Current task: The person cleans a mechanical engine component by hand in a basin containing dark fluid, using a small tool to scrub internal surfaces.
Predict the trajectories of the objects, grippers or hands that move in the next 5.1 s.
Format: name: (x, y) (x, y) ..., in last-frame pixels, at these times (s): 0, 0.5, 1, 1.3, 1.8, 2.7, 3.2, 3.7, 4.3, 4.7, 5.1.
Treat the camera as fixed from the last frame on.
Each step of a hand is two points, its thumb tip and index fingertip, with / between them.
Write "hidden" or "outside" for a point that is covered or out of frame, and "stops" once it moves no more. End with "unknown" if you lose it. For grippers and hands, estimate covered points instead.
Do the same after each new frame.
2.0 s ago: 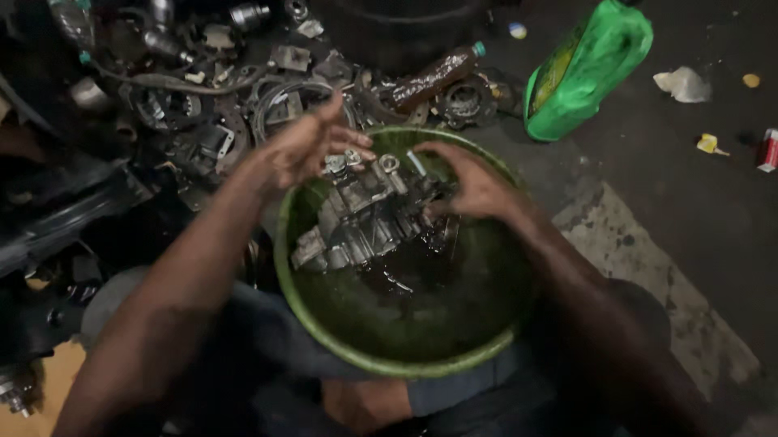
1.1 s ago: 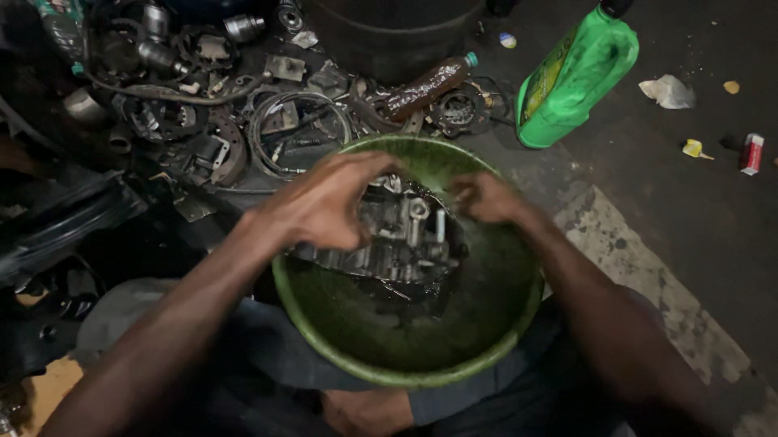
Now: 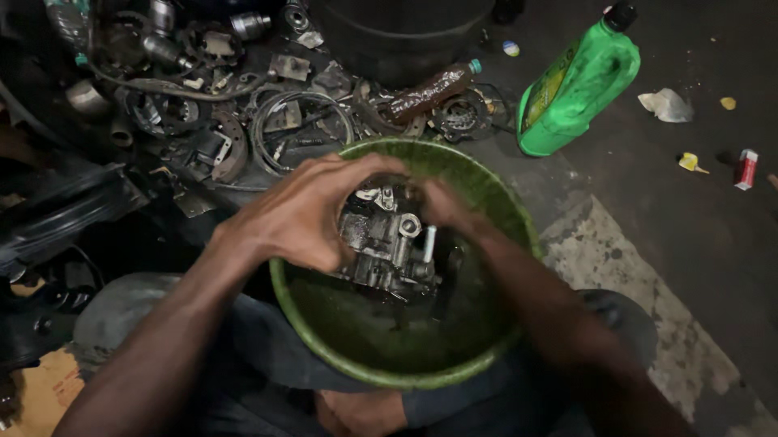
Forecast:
small square scrubbing piece: hidden hidden (419, 192) hidden hidden hidden hidden (397, 189) (401, 193) (395, 185) (401, 193)
left hand: (340, 250)/(407, 168) (353, 237)/(397, 161) (380, 234)/(386, 134) (390, 233)/(387, 141) (393, 221)/(388, 137) (401, 220)/(401, 135) (398, 221)/(400, 133) (401, 226)/(400, 140) (409, 223)/(410, 135) (409, 219)/(413, 143) (414, 225)/(412, 141)
right hand: (419, 199)/(401, 182) (436, 211)/(432, 215) (428, 206)/(417, 181) (388, 209)/(381, 186) (402, 205)/(395, 185) (411, 205)/(397, 182) (408, 205)/(393, 180) (422, 205)/(404, 182) (423, 208)/(408, 179) (419, 206)/(401, 177) (429, 213)/(417, 187)

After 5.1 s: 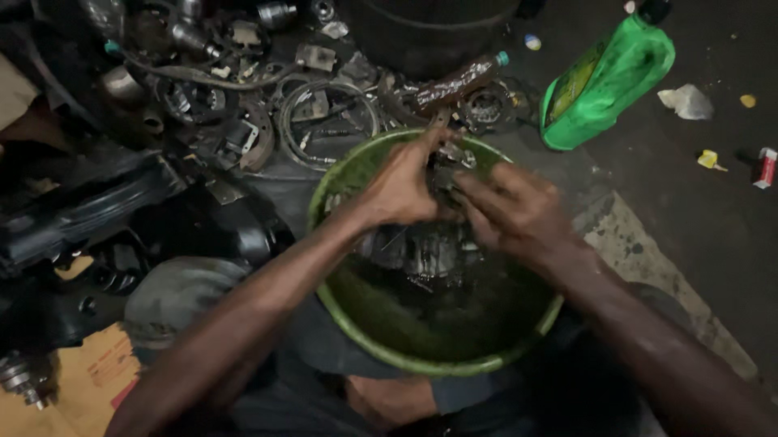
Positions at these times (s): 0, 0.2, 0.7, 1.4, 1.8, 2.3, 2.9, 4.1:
metal engine casing: (416, 231) (415, 227) (426, 226) (442, 222) (435, 217) (424, 213) stops
small square scrubbing piece: (445, 182) (447, 179) (505, 189) (481, 162) (455, 148) (447, 164) (438, 189) hidden
left hand: (455, 213)/(454, 132) (452, 215)/(452, 132) (435, 227)/(468, 143) (452, 149)/(439, 154) (433, 134)/(413, 153) (421, 127)/(402, 153) (406, 121)/(386, 148) (426, 152)/(422, 116)
right hand: (471, 202)/(463, 176) (468, 195)/(461, 172) (505, 197)/(510, 182) (471, 164)/(477, 155) (452, 150)/(462, 135) (452, 181)/(459, 166) (448, 196)/(451, 185) (471, 225)/(451, 204)

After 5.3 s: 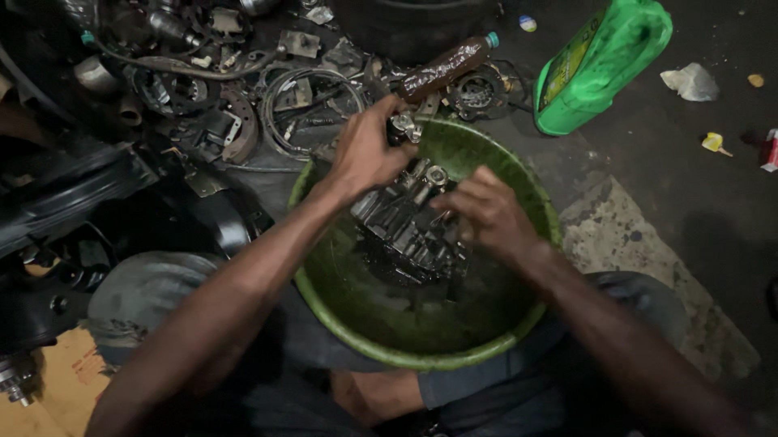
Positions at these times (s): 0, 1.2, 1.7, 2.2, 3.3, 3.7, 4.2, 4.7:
thin metal scraper blade: hidden hidden (487, 181) (464, 187) (463, 179) (457, 186) (463, 177) (462, 189)
right hand: (464, 216)/(443, 198) (481, 264)/(479, 248) (510, 167)/(507, 164) (472, 167)/(472, 166) (469, 158)/(476, 160) (468, 162)/(471, 161) (467, 171)/(469, 163) (478, 172)/(478, 172)

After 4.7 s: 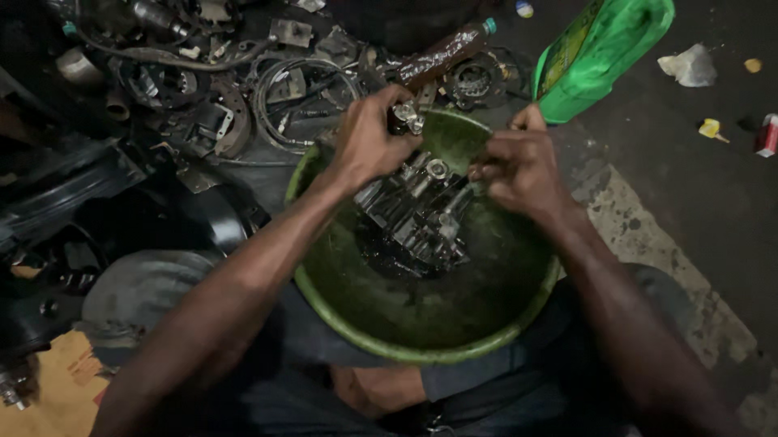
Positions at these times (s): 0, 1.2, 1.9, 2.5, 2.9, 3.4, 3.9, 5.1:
thin metal scraper blade: (464, 185) (460, 184) (455, 180) (462, 184) hidden hidden hidden (483, 172)
left hand: (412, 137)/(409, 96) (411, 141)/(407, 103) (410, 143)/(407, 101) (415, 138)/(408, 96) (420, 131)/(409, 93) (417, 127)/(406, 87) (421, 126)/(407, 88) (364, 164)/(373, 135)
right hand: (480, 167)/(480, 167) (483, 159)/(488, 161) (464, 167)/(459, 155) (479, 179)/(490, 171) (464, 169)/(468, 160) (453, 165)/(447, 146) (432, 190)/(443, 183) (464, 182)/(481, 166)

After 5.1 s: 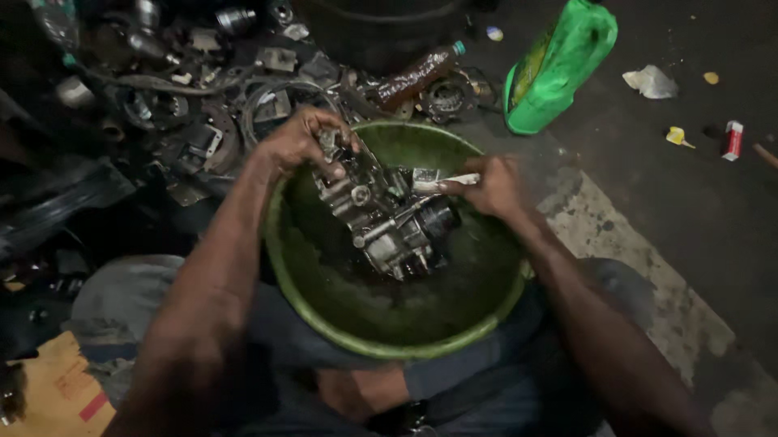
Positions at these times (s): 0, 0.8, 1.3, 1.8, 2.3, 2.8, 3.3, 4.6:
metal engine casing: (382, 212) (394, 225) (396, 218) stops
thin metal scraper blade: (459, 181) (451, 206) hidden hidden hidden hidden hidden (444, 238)
left hand: (348, 174)/(355, 148) (382, 166)/(335, 131) (387, 162)/(335, 119) (390, 166)/(342, 122) (388, 163)/(339, 121) (390, 169)/(339, 124) (387, 172)/(340, 124) (386, 167)/(334, 120)
right hand: (443, 190)/(458, 176) (454, 213)/(465, 199) (448, 212)/(458, 201) (440, 215)/(456, 199) (449, 206)/(458, 201) (443, 209)/(456, 201) (443, 207)/(455, 200) (434, 247)/(441, 232)

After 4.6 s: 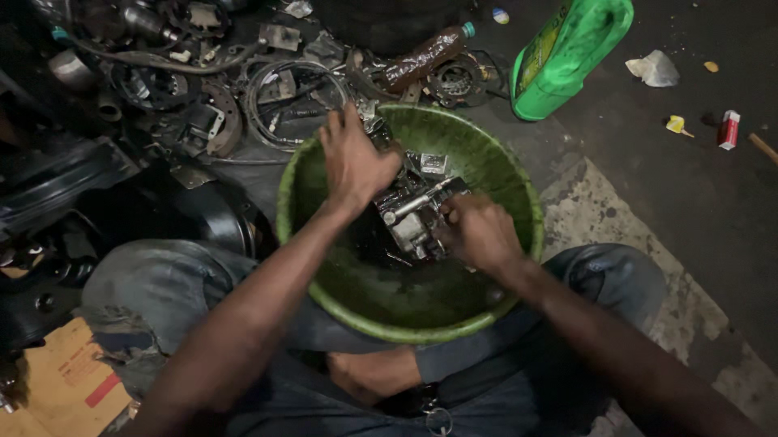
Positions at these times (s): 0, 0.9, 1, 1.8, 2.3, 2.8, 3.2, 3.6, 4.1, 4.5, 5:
metal engine casing: (405, 203) (403, 203) (405, 204) (403, 200) (404, 205) (402, 202) (401, 203) (403, 206) (412, 231) (404, 214) (399, 209)
thin metal scraper blade: (452, 221) (450, 199) (449, 198) (444, 205) (462, 217) (481, 230) (480, 232) (494, 224) (506, 229) (496, 236) (493, 259)
left hand: (394, 150)/(341, 103) (395, 153)/(343, 105) (395, 155)/(343, 106) (404, 140)/(346, 104) (399, 147)/(345, 105) (385, 147)/(336, 104) (388, 145)/(331, 102) (392, 151)/(363, 169) (404, 131)/(397, 142) (369, 101)/(371, 121) (396, 135)/(396, 144)
right hand: (442, 230)/(449, 215) (461, 214)/(441, 200) (457, 213)/(447, 204) (443, 217)/(445, 216) (443, 223)/(450, 224) (435, 229)/(443, 227) (434, 225)/(442, 222) (451, 211)/(461, 203) (464, 201)/(461, 212) (468, 193)/(451, 204) (469, 193)/(445, 198)

